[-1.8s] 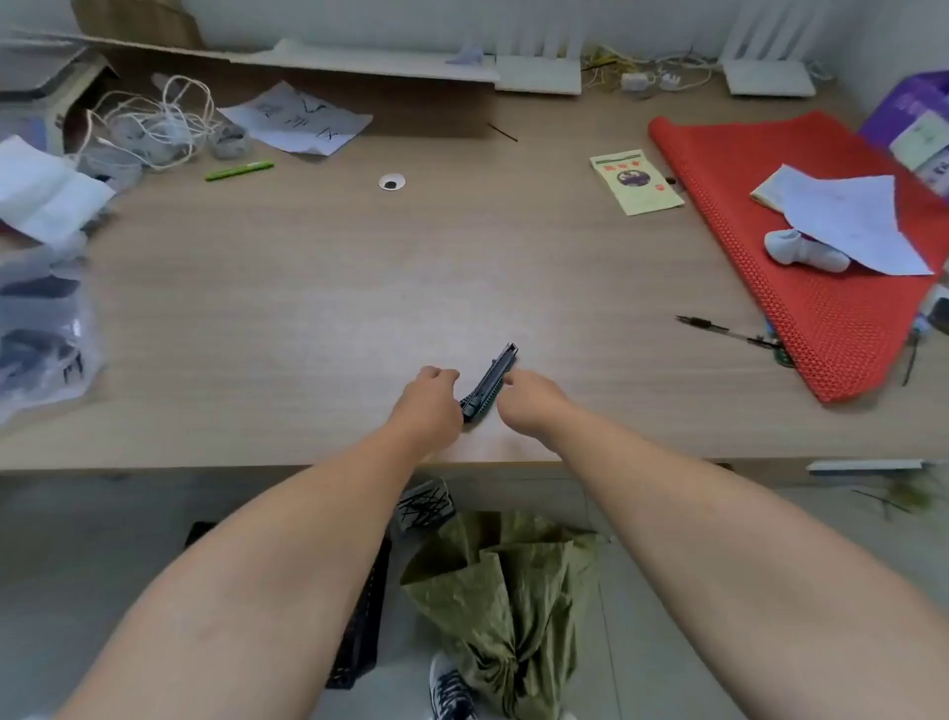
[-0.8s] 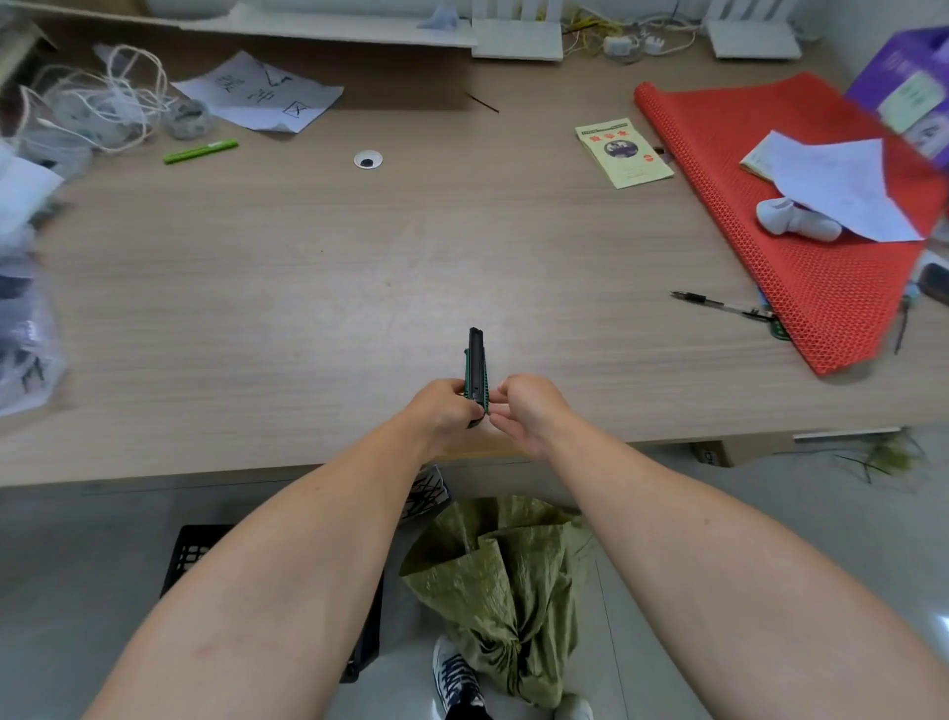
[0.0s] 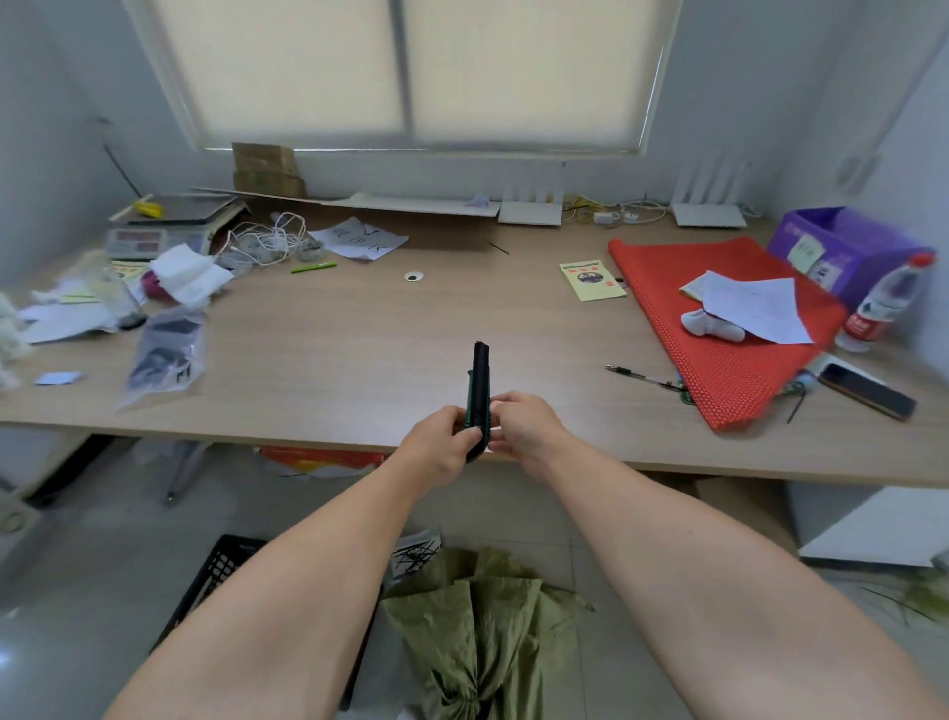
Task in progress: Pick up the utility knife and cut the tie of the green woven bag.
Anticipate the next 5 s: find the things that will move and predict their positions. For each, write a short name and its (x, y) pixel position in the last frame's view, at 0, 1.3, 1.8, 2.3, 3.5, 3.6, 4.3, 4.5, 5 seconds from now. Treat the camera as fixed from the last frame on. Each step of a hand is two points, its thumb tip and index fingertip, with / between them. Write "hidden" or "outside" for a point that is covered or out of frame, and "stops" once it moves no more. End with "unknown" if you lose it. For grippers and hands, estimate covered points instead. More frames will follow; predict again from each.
black and green utility knife: (477, 401) (403, 631) (436, 679) (429, 702) (437, 701) stops
green woven bag: (482, 638) (482, 638) (477, 659) (473, 659) (472, 653) (472, 654) (470, 650) (470, 647) (473, 643)
left hand: (474, 426)/(470, 422) (404, 657)/(400, 646) (439, 682)/(431, 691) (432, 709)/(426, 708) (436, 708)/(427, 715) (436, 708)/(428, 714) (434, 706)/(426, 713) stops
right hand: (496, 416)/(479, 409) (464, 644)/(455, 652) (455, 695)/(481, 672) (455, 675)/(458, 668) (454, 656)/(456, 657) (454, 656)/(456, 656) (455, 654)/(458, 657) (457, 654)/(461, 657) (457, 649)/(462, 648)

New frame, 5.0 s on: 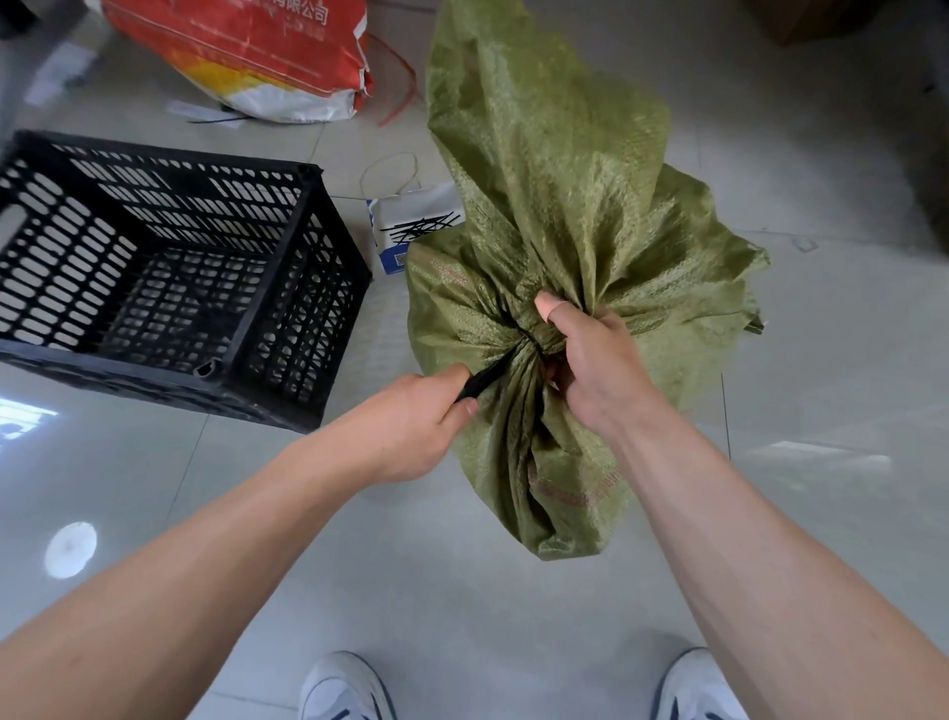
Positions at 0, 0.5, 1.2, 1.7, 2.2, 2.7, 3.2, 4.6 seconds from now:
black and green utility knife: (474, 384) (465, 369) (472, 350) (463, 358) (453, 362) (461, 371) (466, 366) (458, 352)
green woven bag: (560, 304) (565, 297) (560, 305) (553, 313) (537, 307) (528, 336) (531, 353) (537, 344)
black zip tie: (529, 340) (529, 340) (529, 340) (529, 340) (529, 340) (500, 339) (517, 341) (517, 321)
left hand: (478, 398)/(456, 412) (463, 379)/(438, 396) (471, 366)/(448, 383) (465, 372)/(444, 386) (453, 376)/(436, 386) (456, 380)/(436, 381) (466, 381)/(445, 388) (463, 363)/(439, 380)
right hand: (529, 299)/(540, 299) (515, 296)/(512, 301) (520, 303)/(518, 307) (507, 295)/(540, 258) (497, 312)/(451, 259) (484, 306)/(490, 322) (501, 306)/(513, 316) (505, 296)/(519, 306)

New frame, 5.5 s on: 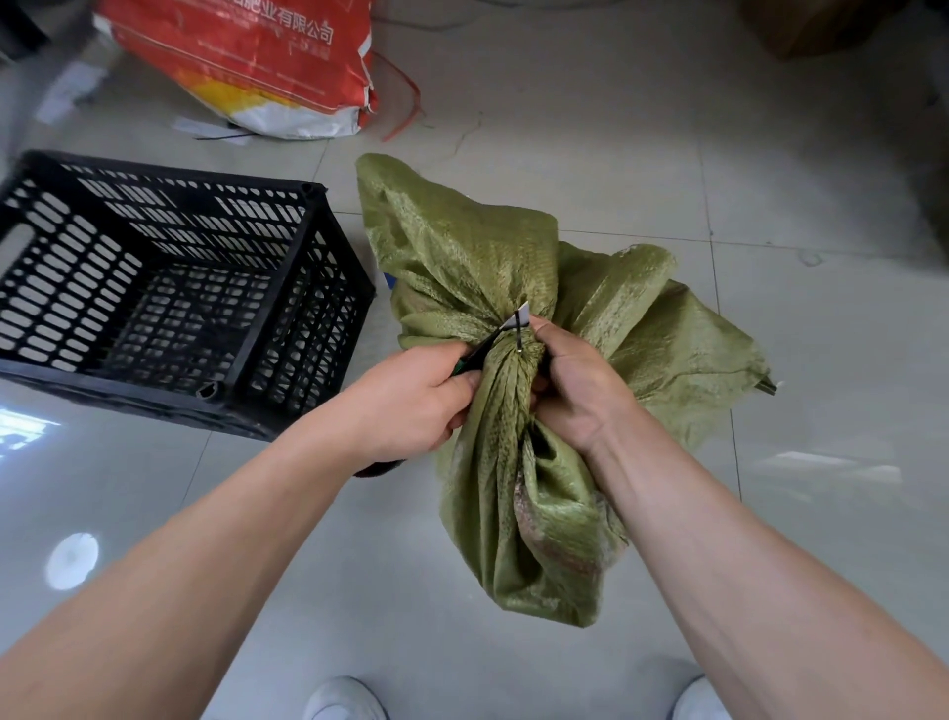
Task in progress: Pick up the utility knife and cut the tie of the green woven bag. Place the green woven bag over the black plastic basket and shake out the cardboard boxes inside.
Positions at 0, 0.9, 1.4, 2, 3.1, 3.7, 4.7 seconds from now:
black and green utility knife: (469, 361) (427, 298) (437, 305) (446, 336) (451, 273) (369, 341) (384, 414)
green woven bag: (537, 379) (521, 388) (524, 373) (516, 397) (503, 395) (497, 414) (643, 397)
black zip tie: (517, 330) (490, 297) (500, 281) (546, 269) hidden hidden hidden
left hand: (480, 370)/(467, 394) (466, 310)/(459, 310) (492, 318)/(466, 321) (498, 347)/(484, 329) (443, 270)/(461, 251) (365, 352)/(369, 304) (376, 405)/(365, 410)
right hand: (519, 321)/(511, 333) (498, 294)/(492, 306) (512, 271)/(503, 273) (604, 232)/(585, 224) (506, 178)/(497, 195) (415, 252)/(414, 270) (502, 330)/(494, 314)

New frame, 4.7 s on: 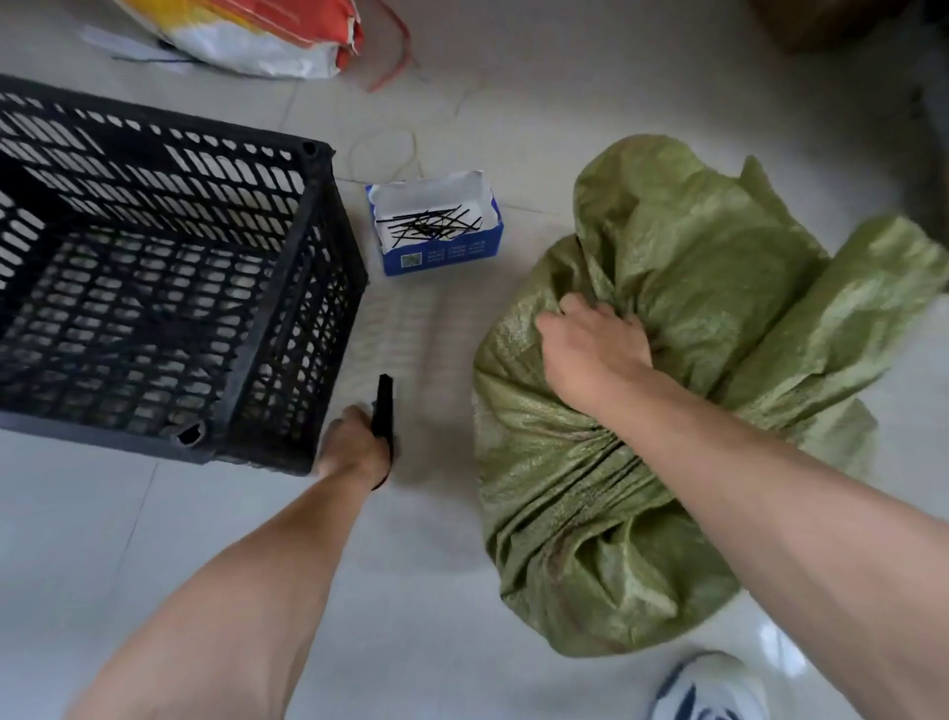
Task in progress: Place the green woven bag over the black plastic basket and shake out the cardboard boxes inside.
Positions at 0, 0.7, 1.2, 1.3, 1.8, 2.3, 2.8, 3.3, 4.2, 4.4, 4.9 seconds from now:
black and green utility knife: (383, 426) (387, 447) stops
green woven bag: (667, 408) (631, 403) (631, 403) (631, 403) (631, 403) (631, 403) (631, 403) (618, 431) (589, 414) (604, 414) (661, 339)
left hand: (385, 422)/(368, 427) (405, 298)/(380, 259) (437, 240)/(406, 192) (430, 236)/(402, 192) (423, 224)/(401, 193) (431, 222)/(410, 181) (451, 257)/(424, 225) (596, 334)/(562, 285) (575, 299)/(588, 304) (583, 282)/(617, 288) outside
right hand: (561, 348)/(544, 325) (466, 270)/(457, 237) (448, 183)/(449, 190) (447, 179)/(444, 185) (473, 181)/(479, 189) (447, 185)/(456, 183) (466, 205)/(471, 202) (667, 291)/(682, 323) (571, 342)/(596, 258) (663, 317)/(648, 256) unknown

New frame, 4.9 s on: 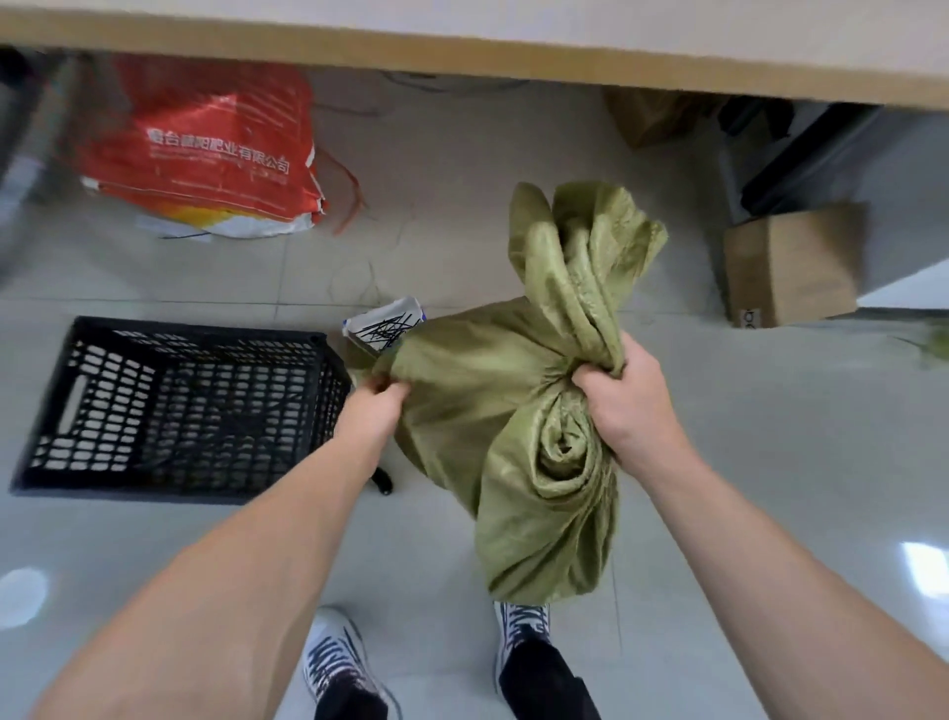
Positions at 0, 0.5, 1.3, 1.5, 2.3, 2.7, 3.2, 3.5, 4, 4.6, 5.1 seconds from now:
green woven bag: (519, 401) (426, 371) (121, 367) (25, 383) (114, 430) (184, 429) (137, 412) (144, 415) (198, 448) (196, 448) (193, 442)
left hand: (409, 375)/(393, 365) (215, 362)/(218, 343) outside outside outside outside outside outside outside outside outside
right hand: (581, 372)/(565, 335) (450, 243)/(408, 186) outside outside (63, 391)/(90, 464) (168, 410)/(204, 398) (35, 307)/(58, 324) outside (136, 376)/(98, 363) (166, 365)/(127, 347) (207, 363)/(175, 349)

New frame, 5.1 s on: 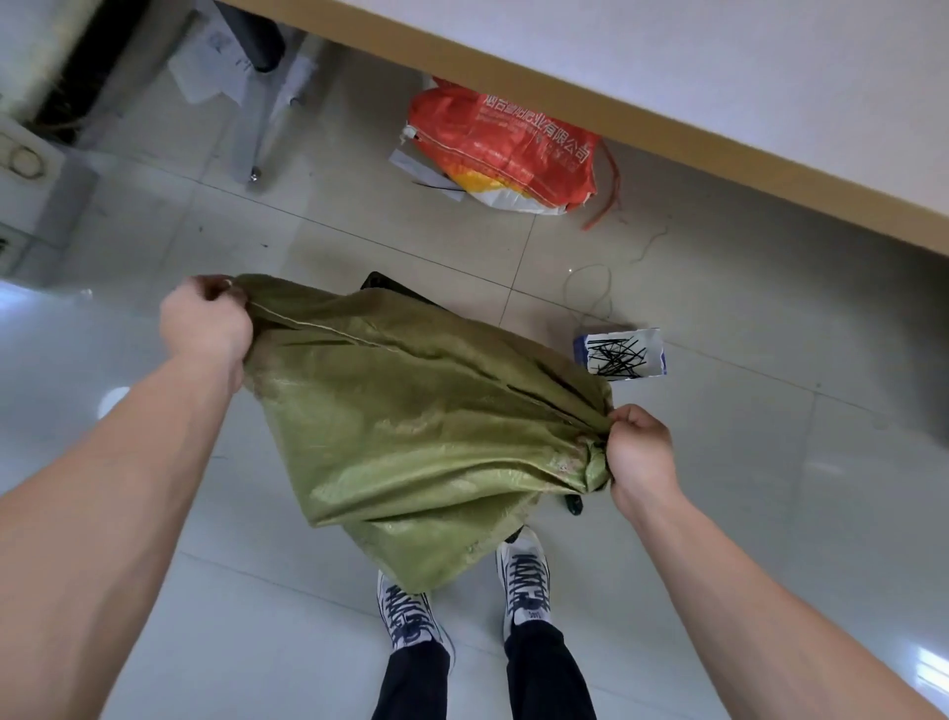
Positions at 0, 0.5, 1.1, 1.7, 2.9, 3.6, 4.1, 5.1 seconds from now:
green woven bag: (427, 416) (442, 422) (442, 453) (429, 455) (365, 664) outside hidden hidden
left hand: (237, 289)/(235, 278) (233, 261)/(242, 251) (241, 269)/(250, 259) (265, 287)/(279, 281) (34, 398)/(102, 390) unknown
right hand: (620, 447)/(599, 428) (654, 471)/(621, 472) (637, 479)/(613, 484) (623, 479)/(598, 482) (594, 548)/(643, 646) (738, 603)/(711, 663) unknown

